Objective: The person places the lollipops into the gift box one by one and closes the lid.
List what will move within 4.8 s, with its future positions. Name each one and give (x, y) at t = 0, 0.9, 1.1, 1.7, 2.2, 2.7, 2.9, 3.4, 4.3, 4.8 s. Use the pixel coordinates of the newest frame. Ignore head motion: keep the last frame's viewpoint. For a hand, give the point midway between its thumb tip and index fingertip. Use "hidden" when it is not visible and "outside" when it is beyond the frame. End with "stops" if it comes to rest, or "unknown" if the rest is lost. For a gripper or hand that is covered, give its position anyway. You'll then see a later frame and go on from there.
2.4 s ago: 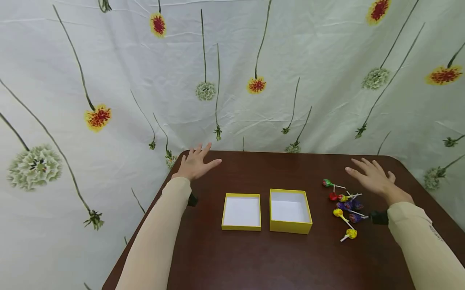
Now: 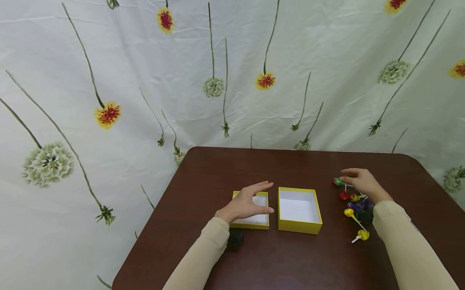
green lollipop: (338, 182) (336, 180) (337, 181) (339, 180) (337, 173) (330, 168) (324, 170) (307, 181) (292, 197) (286, 206)
left hand: (264, 196) (274, 206) (274, 208) (274, 211) stops
right hand: (331, 174) (325, 177) (325, 179) (326, 178) (324, 174) (317, 167) (312, 169) (295, 181) (281, 197) (276, 206)

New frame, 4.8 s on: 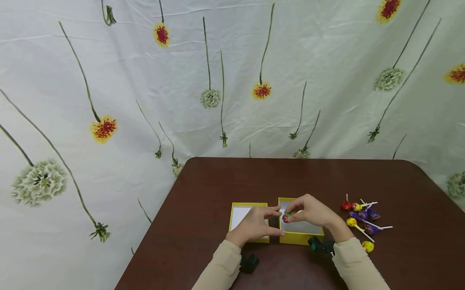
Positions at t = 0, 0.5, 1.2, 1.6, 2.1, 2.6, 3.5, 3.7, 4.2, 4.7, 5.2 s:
green lollipop: (286, 217) (285, 223) hidden hidden (292, 230) stops
right hand: (276, 217) (274, 222) (274, 228) (274, 229) (274, 221) (292, 201) (337, 187) (337, 191) (338, 197) (335, 200) (334, 202)

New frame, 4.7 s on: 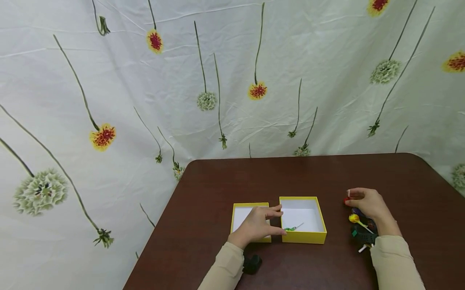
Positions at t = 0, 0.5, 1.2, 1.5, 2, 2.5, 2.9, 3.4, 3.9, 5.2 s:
red lollipop: (348, 200) (347, 200) (346, 195) (344, 192) (340, 191) (336, 190) (333, 189) (327, 190) (325, 191) (315, 195)
right hand: (336, 197) (335, 199) (333, 196) (332, 195) (327, 194) (322, 193) (319, 192) (316, 193) (314, 191) (303, 196)

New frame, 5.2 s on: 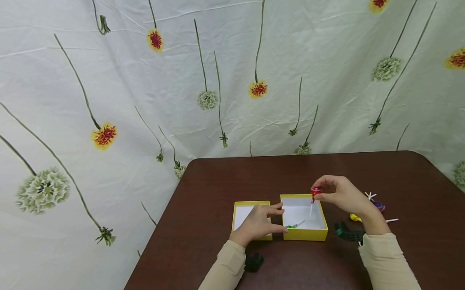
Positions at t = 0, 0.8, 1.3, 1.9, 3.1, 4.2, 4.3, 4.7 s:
red lollipop: (315, 193) (303, 200) (298, 204) (293, 209) (289, 217) (288, 223) stops
right hand: (304, 194) (291, 200) (287, 204) (281, 210) (277, 217) (278, 223) (277, 223) (275, 219)

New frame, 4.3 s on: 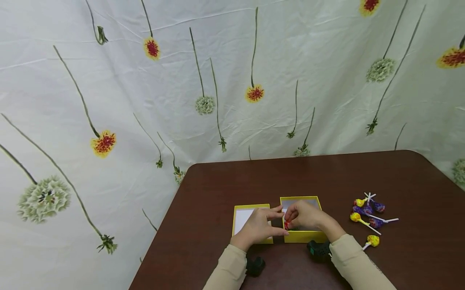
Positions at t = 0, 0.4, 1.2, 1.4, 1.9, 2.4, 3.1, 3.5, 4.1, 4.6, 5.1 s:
right hand: (277, 225) (274, 221) (286, 203) (291, 200) (305, 196) (319, 198) (333, 207) (340, 211) (345, 212) (339, 213) (339, 215)

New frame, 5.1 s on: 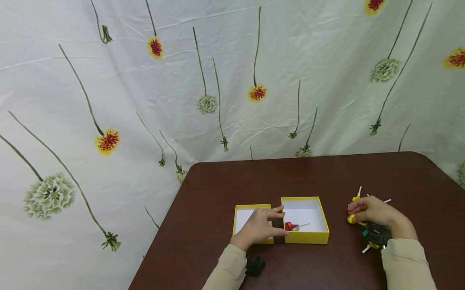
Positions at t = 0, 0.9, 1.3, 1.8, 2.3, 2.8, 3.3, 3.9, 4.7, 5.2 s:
yellow lollipop: (352, 218) (351, 219) (349, 212) (344, 200) (336, 198) (323, 196) (306, 203) (295, 215) (289, 225) (290, 225)
right hand: (340, 215) (339, 216) (338, 211) (331, 200) (324, 198) (311, 195) (295, 202) (285, 215) (279, 226) (279, 225)

